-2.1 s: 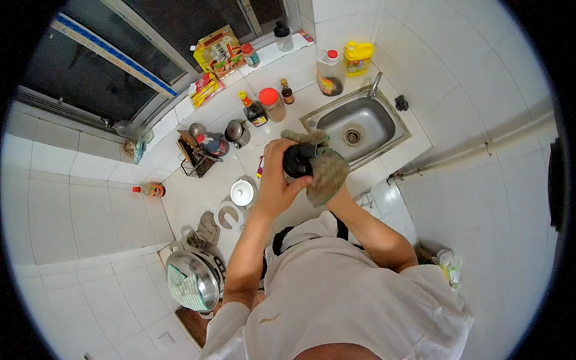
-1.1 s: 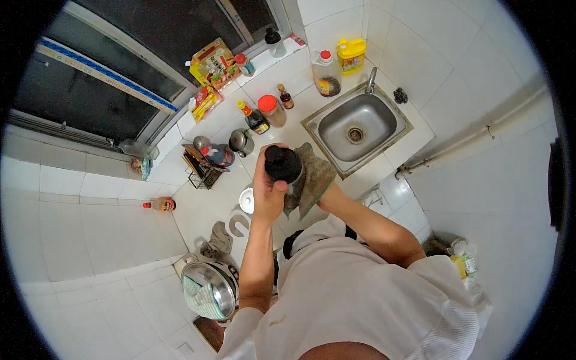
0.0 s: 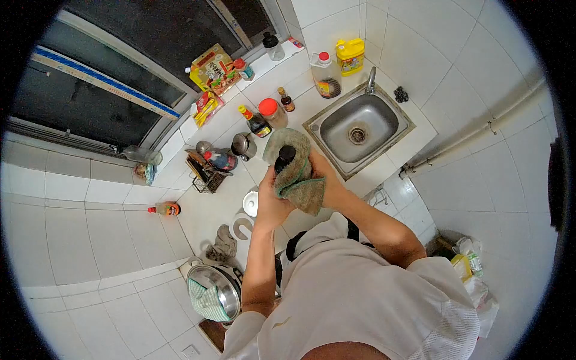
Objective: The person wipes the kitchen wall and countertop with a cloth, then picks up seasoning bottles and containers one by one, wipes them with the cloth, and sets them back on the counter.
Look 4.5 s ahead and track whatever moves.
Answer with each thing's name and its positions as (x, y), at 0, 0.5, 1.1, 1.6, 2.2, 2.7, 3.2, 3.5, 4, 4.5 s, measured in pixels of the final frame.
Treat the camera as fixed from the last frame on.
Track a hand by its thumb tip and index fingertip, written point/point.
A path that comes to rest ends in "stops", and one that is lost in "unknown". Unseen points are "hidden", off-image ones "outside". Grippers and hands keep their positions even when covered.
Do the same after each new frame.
grey-green cleaning cloth: (297, 175) (311, 162) (310, 159) (310, 159) (329, 162) (322, 153) (341, 152) (335, 159) (305, 155) (316, 156)
clear bottle with black cap: (285, 163) (301, 164) (297, 167) (291, 165) (297, 180) (296, 165) (314, 166) (306, 178) (299, 149) (301, 169)
left hand: (311, 195)/(294, 161) (314, 198)/(295, 161) (318, 195)/(294, 157) (313, 191)/(291, 160) (293, 215)/(310, 183) (311, 186)/(287, 161) (292, 198)/(299, 169) (285, 209)/(320, 178) (311, 186)/(281, 158) (293, 186)/(302, 168)
right hand: (285, 191)/(286, 146) (298, 172)/(298, 140) (303, 168)/(302, 139) (302, 162)/(301, 144) (311, 153)/(301, 140) (316, 152)/(306, 140) (330, 143)/(317, 132) (323, 150)/(313, 135) (306, 150)/(305, 139) (310, 152)/(302, 141)

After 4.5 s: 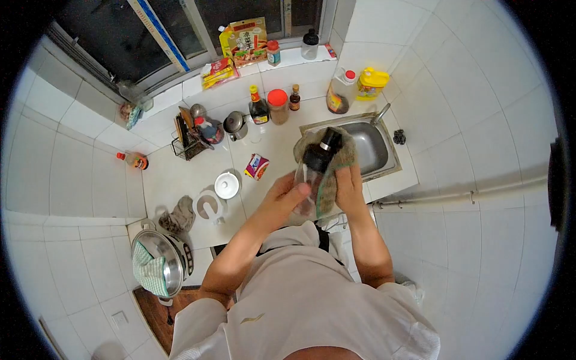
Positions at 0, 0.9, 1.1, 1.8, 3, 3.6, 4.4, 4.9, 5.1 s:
grey-green cleaning cloth: (335, 166) (294, 184) (314, 169) (328, 166) (332, 169) (319, 176) (328, 163) stops
clear bottle with black cap: (315, 173) (270, 136) (294, 147) (313, 157) (325, 168) (311, 143) (329, 153) (306, 141) (296, 148)
left hand: (306, 186)/(312, 171) (254, 150)/(277, 141) (278, 165)/(281, 145) (310, 179)/(300, 148) (301, 172)/(322, 175) (295, 162)/(298, 152) (309, 174)/(321, 168) (291, 164)/(298, 151) (292, 162)/(288, 143)
right hand: (333, 161)/(326, 147) (285, 198)/(279, 178) (298, 177)/(295, 158) (332, 147)/(328, 139) (350, 137)/(333, 139) (299, 175)/(309, 155) (338, 142)/(333, 136) (300, 173)/(315, 148) (293, 175)/(309, 149)

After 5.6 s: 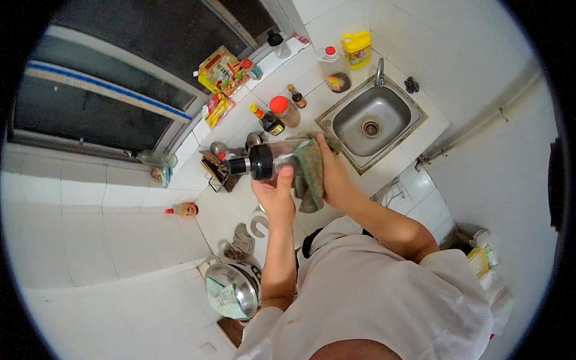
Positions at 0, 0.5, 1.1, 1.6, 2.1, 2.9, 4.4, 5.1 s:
grey-green cleaning cloth: (309, 173) (326, 162) (342, 155) (349, 137) (331, 141) (329, 187) (169, 146) (192, 134)
clear bottle with black cap: (270, 161) (292, 156) (289, 159) (306, 153) (291, 143) (299, 168) (219, 225) (209, 230)
left hand: (287, 165)/(269, 149) (312, 164)/(295, 142) (273, 167)/(281, 136) (300, 156)/(306, 137) (313, 153)/(295, 138) (309, 174)/(283, 152) (221, 219)/(210, 222) (211, 227)/(200, 228)
right hand: (321, 135)/(300, 147) (344, 130)/(315, 145) (362, 115)/(324, 121) (356, 116)/(336, 118) (321, 147)/(310, 137) (310, 147)/(300, 155) (170, 155)/(172, 144) (194, 135)/(192, 132)

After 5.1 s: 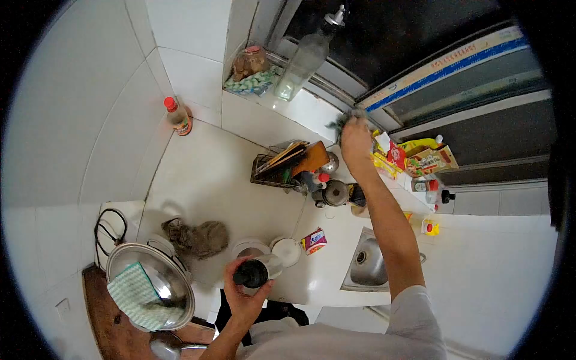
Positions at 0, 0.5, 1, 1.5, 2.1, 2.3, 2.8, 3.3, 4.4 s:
grey-green cleaning cloth: (347, 122) (335, 114) (328, 124) (370, 177) (366, 293) (380, 309) (395, 327) (441, 306) (427, 319)
clear bottle with black cap: (255, 273) (269, 263) (302, 199) (334, 97) (325, 96) stops
clear bottle with black cap: (438, 196) (438, 196) (438, 196) (438, 196) (438, 196) (438, 196) (443, 200) (430, 299) (411, 300)
left hand: (272, 282)/(244, 260) (290, 271)/(264, 249) (321, 209)/(299, 179) (346, 109)/(336, 87) (402, 174)/(409, 161) (433, 218)/(443, 205) (443, 214)/(444, 199) (430, 309)/(439, 294) (414, 312)/(417, 299)
right hand: (347, 128)/(348, 121) (336, 127)/(338, 118) (343, 128)/(340, 113) (374, 199)/(376, 188) (367, 300)/(371, 291) (386, 306)/(383, 300) (399, 327)/(396, 321) (432, 316)/(449, 301) (428, 322)/(435, 314)

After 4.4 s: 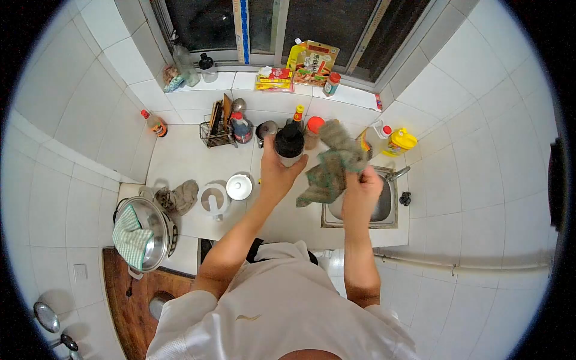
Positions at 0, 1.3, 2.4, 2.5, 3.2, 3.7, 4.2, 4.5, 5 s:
grey-green cleaning cloth: (333, 165) (328, 189) (317, 182) (320, 175) (338, 167) (349, 182) (353, 193) (364, 194) (358, 202)
clear bottle with black cap: (289, 145) (332, 223) (324, 215) (328, 208) (310, 162) (317, 176) (322, 193) (319, 191) (333, 197)
left hand: (307, 160)/(287, 137) (319, 243)/(340, 213) (317, 240)/(342, 215) (326, 236)/(339, 208) (311, 177)/(292, 152) (325, 196)/(305, 164) (328, 218)/(322, 181) (329, 214)/(316, 178) (341, 222)/(337, 187)
right hand: (342, 170)/(345, 155) (357, 192)/(352, 170) (322, 222)/(327, 177) (324, 214)/(330, 174) (331, 185)/(342, 171) (344, 192)/(347, 173) (358, 195)/(355, 203) (379, 189)/(374, 197) (348, 209)/(353, 191)

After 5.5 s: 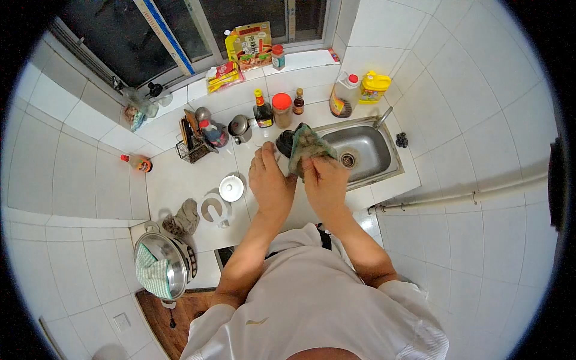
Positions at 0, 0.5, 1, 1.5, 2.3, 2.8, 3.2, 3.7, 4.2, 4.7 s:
grey-green cleaning cloth: (309, 148) (336, 149) (336, 165) (319, 155) (316, 168) (310, 156) (316, 162) (307, 173) (318, 167) (323, 173)
clear bottle with black cap: (285, 149) (280, 149) (309, 168) (307, 177) (291, 165) (302, 187) (293, 171) (281, 163) (286, 172) (293, 178)
left hand: (289, 169)/(271, 143) (301, 162)/(270, 139) (319, 193)/(301, 147) (318, 196)/(307, 159) (307, 179)/(289, 151) (308, 206)/(304, 165) (308, 187)/(295, 154) (295, 171)/(273, 149) (300, 182)/(279, 150) (303, 187)/(291, 157)
right hand: (302, 161)/(307, 163) (348, 149)/(347, 134) (325, 169)/(323, 154) (326, 154)/(311, 150) (309, 175)/(302, 167) (312, 163)/(299, 155) (313, 166)/(306, 156) (295, 179)/(294, 167) (311, 169)/(307, 160) (311, 177)/(307, 162)

